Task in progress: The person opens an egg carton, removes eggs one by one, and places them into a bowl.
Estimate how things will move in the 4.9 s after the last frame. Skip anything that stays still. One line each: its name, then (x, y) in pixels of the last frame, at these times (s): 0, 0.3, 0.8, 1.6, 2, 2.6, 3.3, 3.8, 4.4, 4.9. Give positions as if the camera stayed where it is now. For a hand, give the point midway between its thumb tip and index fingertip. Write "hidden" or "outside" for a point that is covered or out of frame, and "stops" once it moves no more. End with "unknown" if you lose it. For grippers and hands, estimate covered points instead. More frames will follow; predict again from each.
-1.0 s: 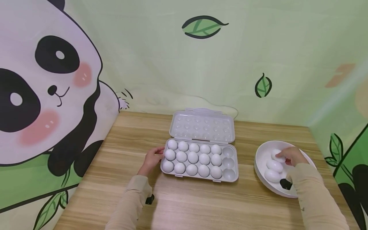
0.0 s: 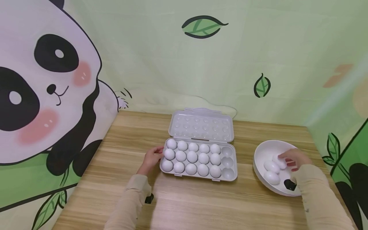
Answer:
white egg: (215, 171) (215, 171) (215, 171) (215, 171) (215, 172) (215, 171) (225, 157) (242, 147) (268, 144) (273, 148)
right hand: (270, 153) (263, 143) (230, 144) (210, 165) (209, 166) (211, 168) (219, 152) (236, 143) (258, 141) (263, 144)

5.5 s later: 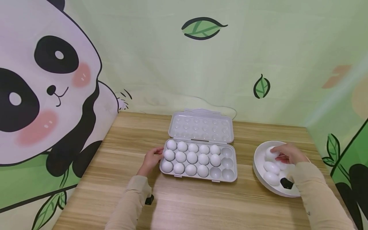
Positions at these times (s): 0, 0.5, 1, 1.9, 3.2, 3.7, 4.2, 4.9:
white egg: (215, 160) (215, 160) (215, 160) (215, 160) (215, 159) (215, 159) (222, 151) (255, 137)
right hand: (262, 149) (262, 151) (264, 150) (246, 139) (211, 157) (211, 157) (217, 148) (246, 134)

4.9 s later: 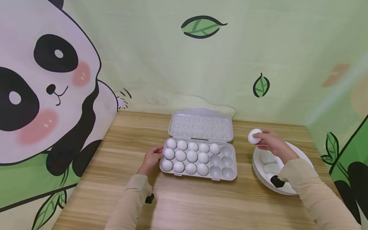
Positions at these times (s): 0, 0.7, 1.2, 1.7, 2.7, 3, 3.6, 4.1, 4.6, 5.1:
white egg: (255, 136) (277, 145) (279, 149) (279, 150) (281, 158) stops
white egg: (214, 149) (214, 149) (214, 149) (214, 149) (214, 149) (214, 149) (214, 149) (214, 148) (215, 148) (220, 139)
right hand: (246, 133) (265, 142) (266, 146) (268, 147) (271, 146) (254, 133) (215, 143) (210, 146) (209, 146) (214, 137)

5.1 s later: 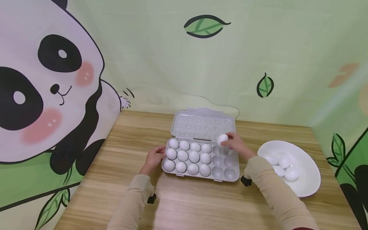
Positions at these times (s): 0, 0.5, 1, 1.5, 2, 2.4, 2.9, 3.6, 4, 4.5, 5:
white egg: (223, 140) (243, 130) (263, 137) (275, 146) (277, 149) (277, 149) (278, 153) (280, 157) stops
right hand: (217, 137) (236, 128) (254, 133) (264, 143) (267, 146) (267, 145) (269, 150) (268, 150) (236, 139) (207, 158) (198, 164)

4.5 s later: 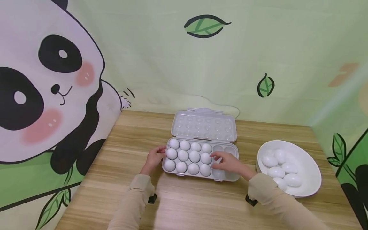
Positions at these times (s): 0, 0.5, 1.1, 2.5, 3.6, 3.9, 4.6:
white egg: (205, 170) (204, 169) (204, 170) (251, 140) (288, 152) (291, 154) (292, 156)
right hand: (207, 158) (198, 164) (200, 165) (244, 135) (277, 145) (279, 148) (281, 151)

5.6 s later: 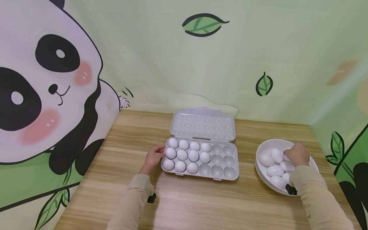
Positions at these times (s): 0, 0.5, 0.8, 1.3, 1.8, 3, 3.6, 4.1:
white egg: (205, 157) (205, 157) (205, 157) (205, 157) (205, 157) (204, 157) (204, 157) (211, 147)
right hand: (279, 149) (276, 150) (275, 150) (274, 152) (259, 136) (199, 155) (199, 153) (205, 145)

